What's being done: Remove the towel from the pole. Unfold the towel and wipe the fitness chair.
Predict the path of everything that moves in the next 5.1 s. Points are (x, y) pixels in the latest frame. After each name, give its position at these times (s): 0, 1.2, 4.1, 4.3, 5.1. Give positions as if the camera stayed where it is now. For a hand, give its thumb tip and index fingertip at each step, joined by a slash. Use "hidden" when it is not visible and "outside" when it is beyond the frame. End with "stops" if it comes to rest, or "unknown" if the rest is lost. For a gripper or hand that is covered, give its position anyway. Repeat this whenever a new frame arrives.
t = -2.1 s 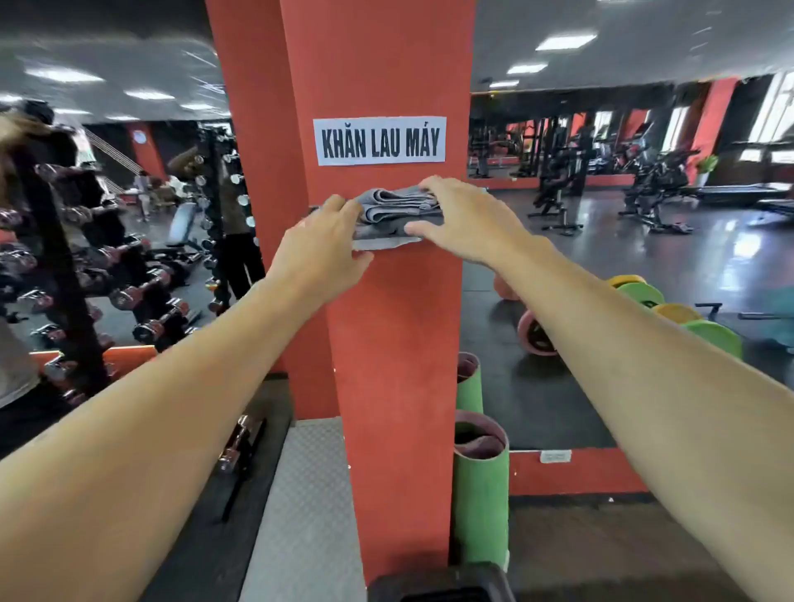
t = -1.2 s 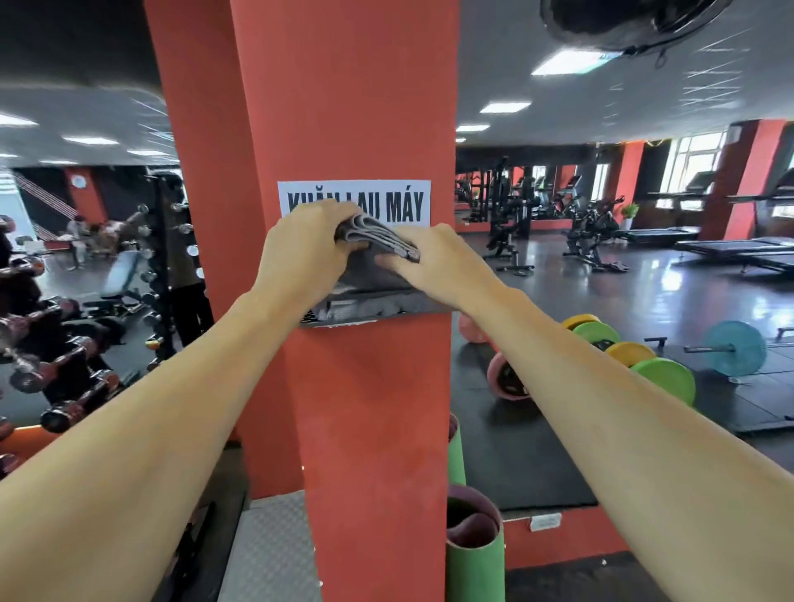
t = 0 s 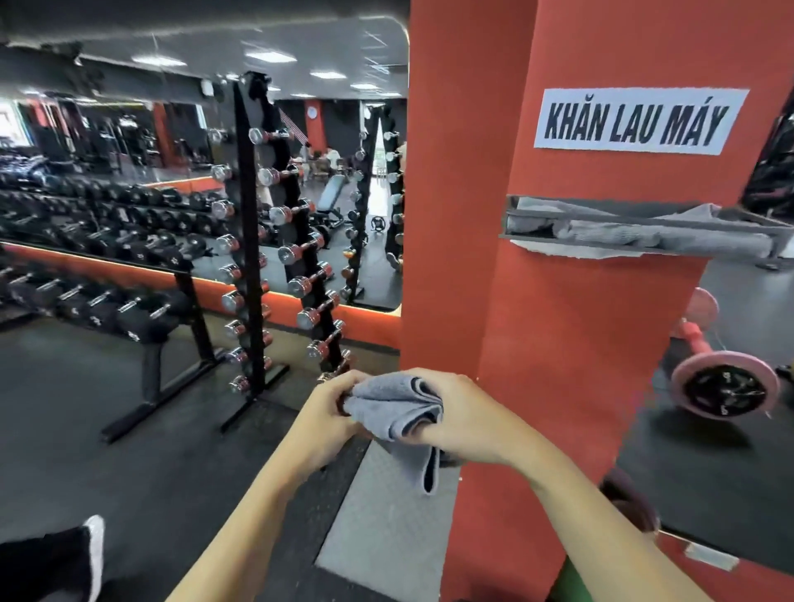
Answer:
gray towel: (399, 416) (58, 261) outside outside hidden
left hand: (373, 419)/(380, 397) (6, 241)/(47, 251) outside outside outside
right hand: (394, 426)/(381, 391) (75, 237)/(63, 241) unknown

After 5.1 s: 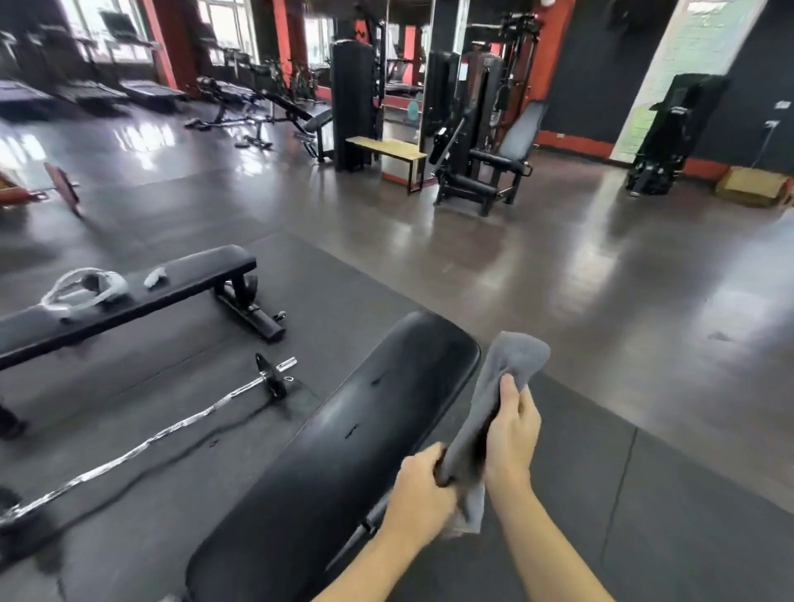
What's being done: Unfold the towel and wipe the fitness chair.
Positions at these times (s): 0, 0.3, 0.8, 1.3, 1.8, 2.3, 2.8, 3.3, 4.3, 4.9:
gray towel: (480, 428) (456, 365) (400, 365) (377, 407) (367, 432) (414, 350) (374, 446) (415, 345) (381, 422) (427, 368)
left hand: (456, 486)/(458, 481) (446, 404)/(452, 394) (390, 385)/(391, 386) (377, 434)/(374, 442) (331, 464)/(320, 458) (340, 442)/(334, 435) (312, 473)/(304, 467) (350, 432)/(336, 427) (339, 440)/(319, 424) (354, 422)/(334, 410)
right hand: (506, 379)/(489, 369) (470, 315)/(462, 307) (393, 348)/(393, 330) (355, 417)/(360, 381) (363, 426)/(348, 414) (388, 355)/(385, 337) (368, 458)/(346, 449) (397, 341)/(386, 328) (364, 436)/(348, 421) (407, 374)/(397, 360)

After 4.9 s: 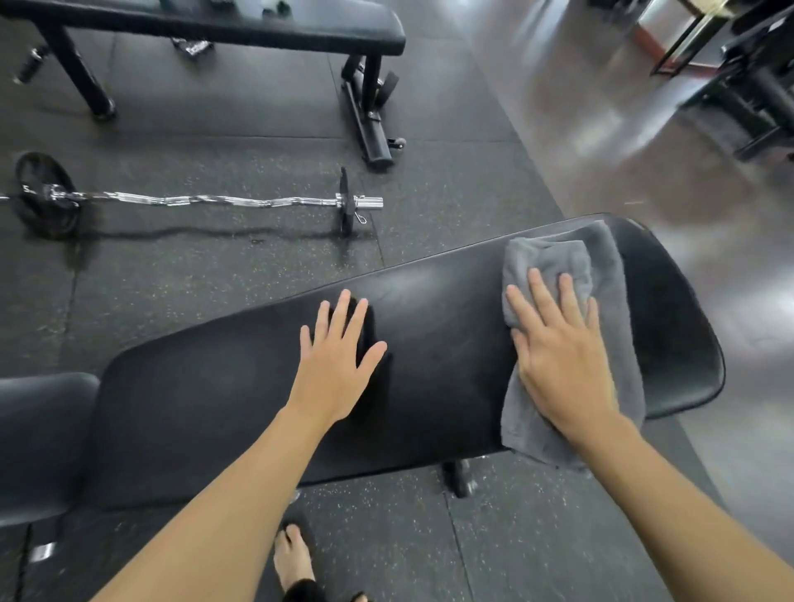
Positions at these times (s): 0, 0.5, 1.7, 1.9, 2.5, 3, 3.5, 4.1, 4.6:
gray towel: (571, 344) (621, 357) (397, 341) (257, 428) (603, 342) (382, 408) (509, 320) (305, 367) (143, 404)
left hand: (377, 342)/(359, 299) (352, 352)/(345, 316) (214, 388)/(207, 355) (198, 389)/(202, 357) (335, 341)/(332, 304) (303, 329)/(308, 301) (285, 353)/(278, 318) (154, 398)/(140, 362) (86, 405)/(98, 375)
right hand: (521, 328)/(520, 289) (582, 352)/(579, 312) (369, 319)/(368, 286) (224, 427)/(216, 387) (575, 322)/(563, 279) (350, 415)/(334, 377) (471, 283)/(481, 251) (280, 348)/(286, 315) (107, 394)/(112, 363)

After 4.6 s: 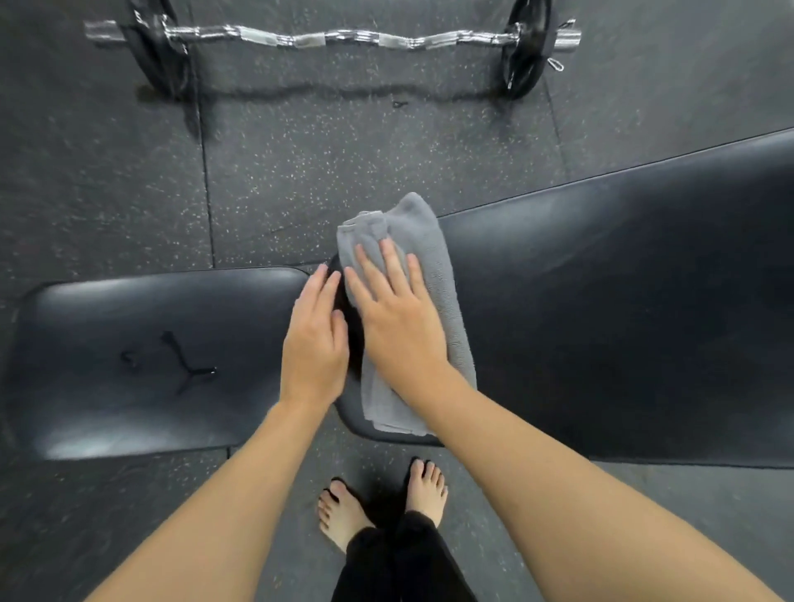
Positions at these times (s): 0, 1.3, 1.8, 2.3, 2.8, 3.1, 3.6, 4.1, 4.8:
gray towel: (407, 317) (59, 383) (261, 366) (37, 459) (85, 331) (91, 401) (68, 420) (171, 335) (227, 315)
left hand: (332, 312)/(334, 274) outside outside outside outside outside outside (34, 350)/(31, 304) (89, 329)/(97, 294)
right hand: (366, 300)/(354, 258) (20, 415)/outside (244, 339)/(253, 301) (10, 538)/outside (66, 326)/(56, 298) (58, 462)/(49, 424) (22, 434)/(11, 378) (136, 298)/(141, 259) (197, 294)/(196, 256)

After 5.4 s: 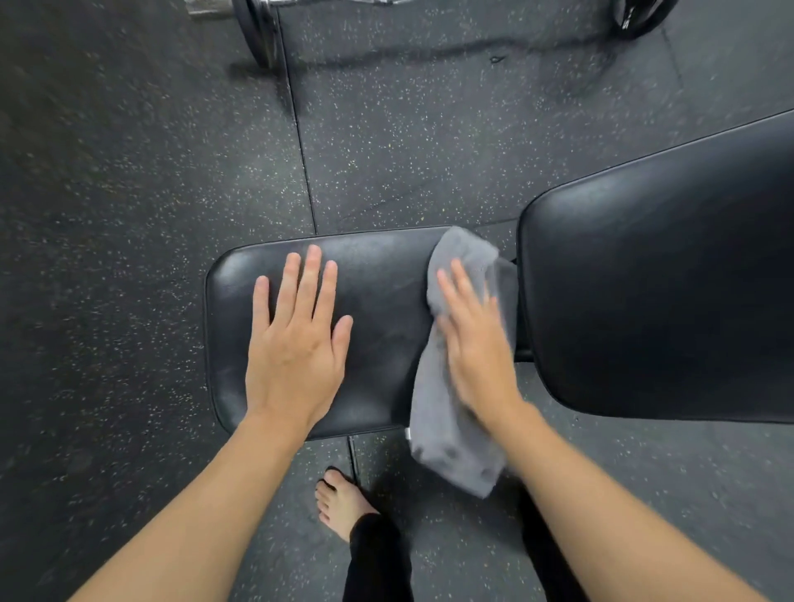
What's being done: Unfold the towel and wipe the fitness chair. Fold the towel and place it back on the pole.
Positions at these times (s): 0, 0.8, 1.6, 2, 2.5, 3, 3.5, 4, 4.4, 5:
gray towel: (462, 360) (296, 352) (667, 224) (677, 235) (639, 349) outside hidden outside hidden hidden
left hand: (339, 314)/(320, 263) (222, 296)/(224, 254) (528, 251)/(509, 197) (620, 216)/(601, 159) (629, 251)/(608, 196) outside outside unknown
right hand: (446, 312)/(440, 269) (226, 356)/(221, 299) (612, 237)/(601, 188) (621, 311)/(632, 197) (585, 397)/(581, 326) outside unknown

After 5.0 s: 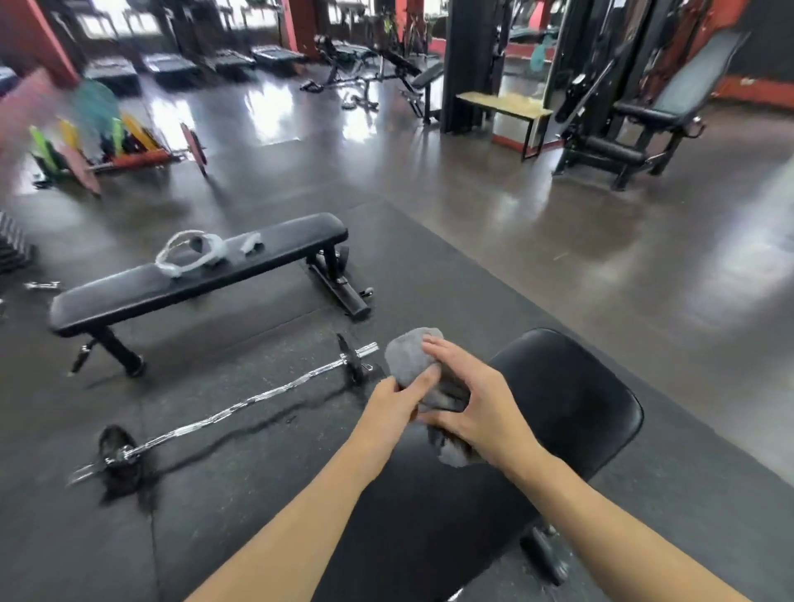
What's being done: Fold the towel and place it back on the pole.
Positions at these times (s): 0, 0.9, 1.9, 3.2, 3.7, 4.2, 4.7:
gray towel: (432, 391) hidden hidden hidden outside outside outside

